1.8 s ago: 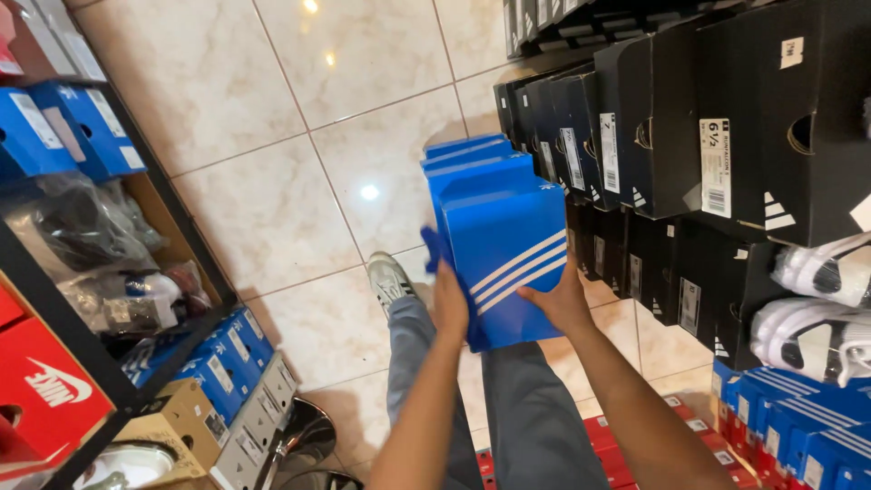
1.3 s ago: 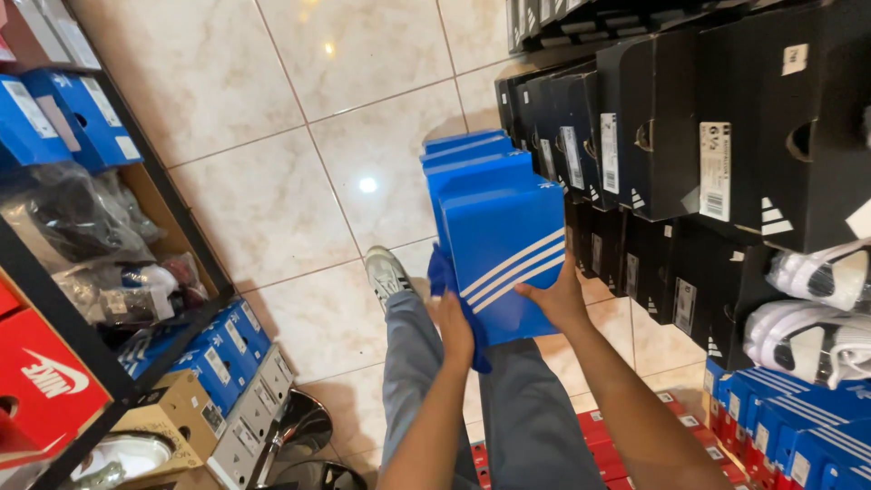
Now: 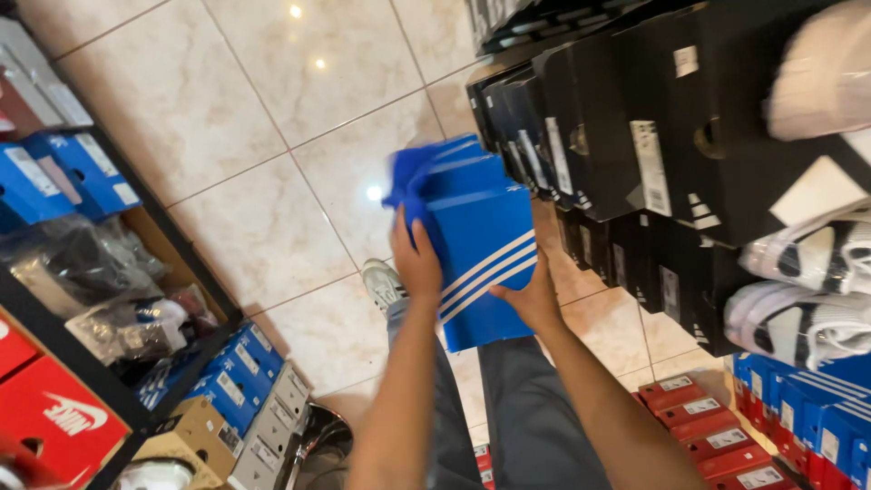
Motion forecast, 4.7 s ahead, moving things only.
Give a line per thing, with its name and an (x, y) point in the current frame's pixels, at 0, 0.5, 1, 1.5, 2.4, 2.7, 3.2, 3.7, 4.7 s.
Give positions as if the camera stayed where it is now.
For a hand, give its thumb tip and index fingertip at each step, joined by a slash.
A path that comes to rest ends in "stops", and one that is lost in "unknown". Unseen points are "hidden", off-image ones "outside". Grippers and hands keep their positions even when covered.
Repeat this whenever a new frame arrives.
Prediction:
blue Adidas shoebox with white stripes: (483, 268) (486, 269) (477, 264) (486, 268) (439, 302) (425, 304) (429, 299) (430, 297) (435, 306)
blue cleaning cloth: (411, 188) (409, 259) (504, 235) (525, 269) (350, 326) (331, 296) (367, 311) (390, 353) (375, 278)
left hand: (419, 224)/(403, 207) (422, 278)/(425, 269) (523, 295)/(533, 268) (451, 286)/(433, 256) (323, 325)/(324, 302) (312, 322)/(320, 300) (318, 308)/(326, 289) (315, 309)/(325, 290) (321, 315)/(330, 295)
right hand: (481, 289)/(533, 244) (482, 292)/(530, 249) (542, 302)/(547, 243) (544, 268)/(555, 250) (362, 356)/(362, 321) (344, 323)/(358, 308) (381, 337)/(378, 338) (406, 366)/(413, 352) (386, 293)/(382, 278)

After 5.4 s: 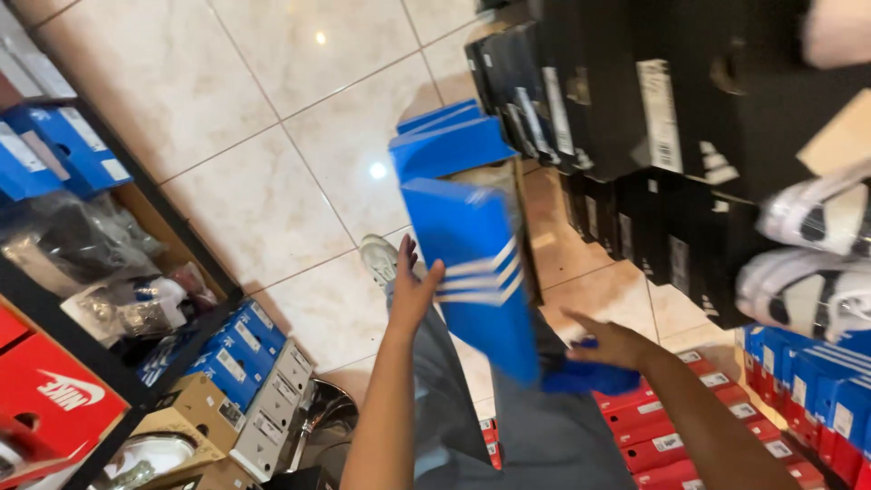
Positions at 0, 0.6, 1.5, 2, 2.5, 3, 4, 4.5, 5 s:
blue Adidas shoebox with white stripes: (474, 272) (469, 268) outside outside (839, 332) (823, 283) stops
blue cleaning cloth: (592, 374) (532, 373) outside outside (778, 382) (781, 317) outside outside outside
left hand: (443, 261)/(407, 236) (457, 275)/(415, 248) outside outside (860, 360)/(847, 318) (824, 291)/(808, 262) (806, 324)/(800, 321) outside outside
right hand: (566, 356)/(566, 318) (538, 354)/(535, 317) outside outside (804, 395)/(786, 376) (782, 317)/(771, 309) outside outside outside

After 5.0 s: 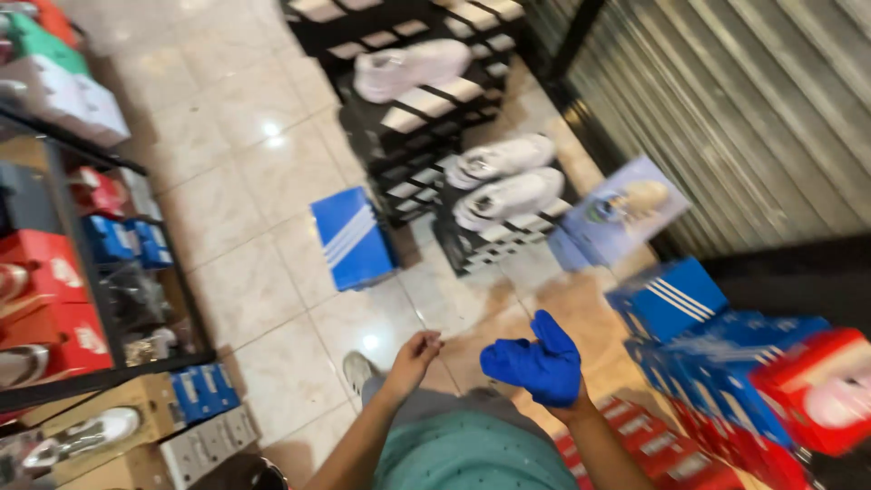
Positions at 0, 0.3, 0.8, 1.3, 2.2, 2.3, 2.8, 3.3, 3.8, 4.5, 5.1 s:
blue Adidas shoebox with white stripes: (350, 238) (350, 238) (350, 238) (357, 242) (362, 249) (362, 248) (363, 250) (360, 249) (366, 250) (370, 244) (368, 242)
blue cleaning cloth: (538, 363) (444, 328) (346, 242) (326, 198) (339, 194) (333, 201) (329, 217) (327, 226) (356, 207) (322, 237) (340, 243)
left hand: (436, 346)/(440, 336) (313, 367)/(319, 358) (318, 288)/(318, 282) (344, 257)/(328, 252) (339, 266)/(327, 262) (339, 266)/(329, 260) (336, 265)/(333, 260) stops
right hand: (550, 335)/(527, 324) (447, 313)/(426, 312) (348, 261)/(352, 234) (326, 206)/(325, 194) (344, 195)/(352, 196) (340, 214)/(341, 213) (328, 230)/(328, 214) (334, 239)/(329, 221) (352, 224)/(350, 203) (327, 244)/(321, 223) (340, 251)/(337, 233)

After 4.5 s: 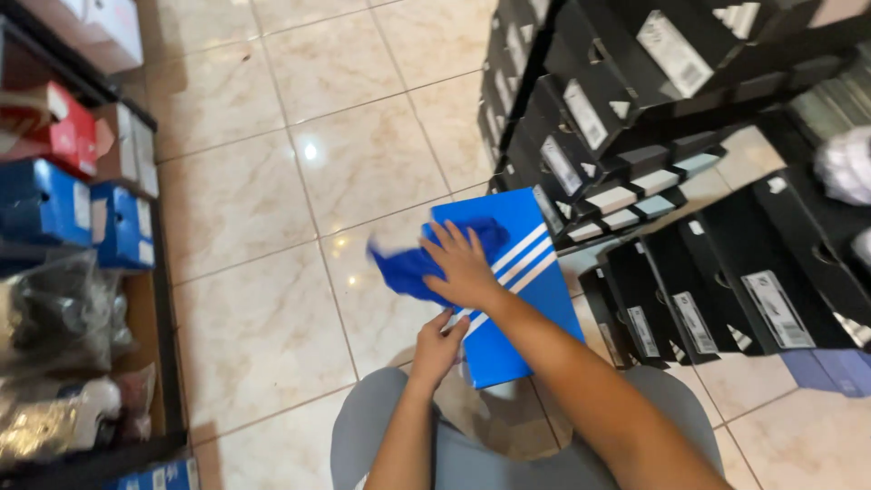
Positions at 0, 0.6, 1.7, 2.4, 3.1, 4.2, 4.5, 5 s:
blue Adidas shoebox with white stripes: (506, 287) (507, 286) (506, 277) (508, 269) (510, 279) (508, 292) (502, 296) (504, 300)
blue cleaning cloth: (425, 261) (464, 277) (531, 198) (509, 372) (520, 441) (439, 203) (457, 313) (463, 330)
left hand: (468, 320)/(453, 309) (465, 318)/(454, 306) (466, 313)/(453, 300) (472, 308)/(450, 278) (473, 316)/(451, 284) (444, 233)/(439, 231) (473, 334)/(471, 340) (476, 352)/(475, 353)
right hand: (433, 276)/(428, 235) (462, 292)/(460, 256) (534, 200)/(531, 208) (562, 348)/(537, 338) (561, 405)/(567, 378) (526, 346)/(562, 288) (529, 350)/(560, 287) (530, 353)/(560, 287)

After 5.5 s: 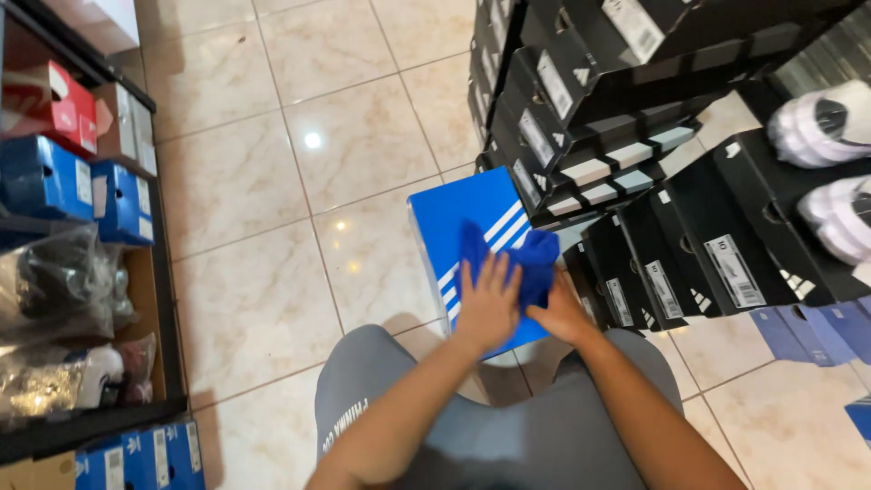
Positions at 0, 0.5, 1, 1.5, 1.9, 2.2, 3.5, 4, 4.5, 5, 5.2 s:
blue Adidas shoebox with white stripes: (480, 263) (482, 268) (476, 263) (477, 263) (479, 266) (484, 264) (486, 273) (431, 285) stops
blue cleaning cloth: (514, 261) (502, 245) (431, 179) (498, 260) (506, 193) (562, 315) (532, 276) (390, 197) (388, 296) (428, 270) (414, 224)
left hand: (511, 302)/(516, 265) (440, 256)/(415, 234) (436, 254)/(415, 232) (433, 253)/(412, 232) (431, 255)/(411, 233) (439, 252)/(416, 232) (410, 248)/(403, 226) (337, 276)/(323, 236) (336, 277)/(325, 241) (337, 277)/(327, 244) (332, 282)/(323, 247)
right hand: (525, 309)/(541, 261) (469, 287)/(462, 248) (428, 178)/(435, 176) (480, 305)/(474, 285) (499, 186)/(505, 187) (559, 285)/(561, 294) (527, 287)/(530, 269) (365, 229)/(383, 198) (396, 345)/(386, 306) (423, 320)/(421, 286) (400, 268)/(406, 229)

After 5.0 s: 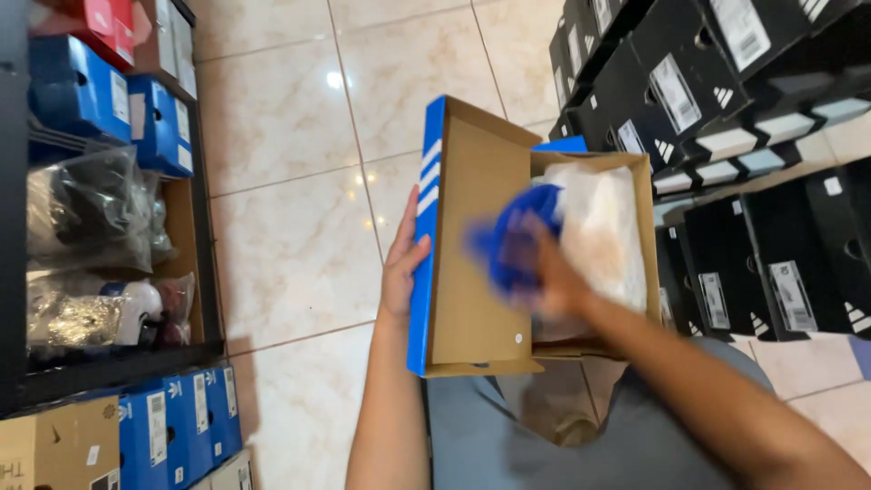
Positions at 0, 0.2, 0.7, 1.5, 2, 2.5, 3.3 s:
blue Adidas shoebox with white stripes: (533, 255) (534, 258) (533, 257) (544, 252) (582, 247) (594, 258) (667, 354)
blue cleaning cloth: (517, 241) (510, 184) (475, 160) (518, 182) (739, 336) (683, 300) outside
left hand: (421, 239)/(408, 198) (416, 244)/(404, 201) (416, 243)/(404, 201) (426, 238)/(413, 196) (480, 246)/(478, 192) (588, 268)/(545, 214) (691, 350)/(580, 278)
right hand: (506, 298)/(506, 258) (487, 235)/(497, 190) (452, 220)/(456, 172) (494, 245)/(492, 201) (620, 386)/(608, 337) (670, 286)/(700, 277) (798, 475)/(742, 476)

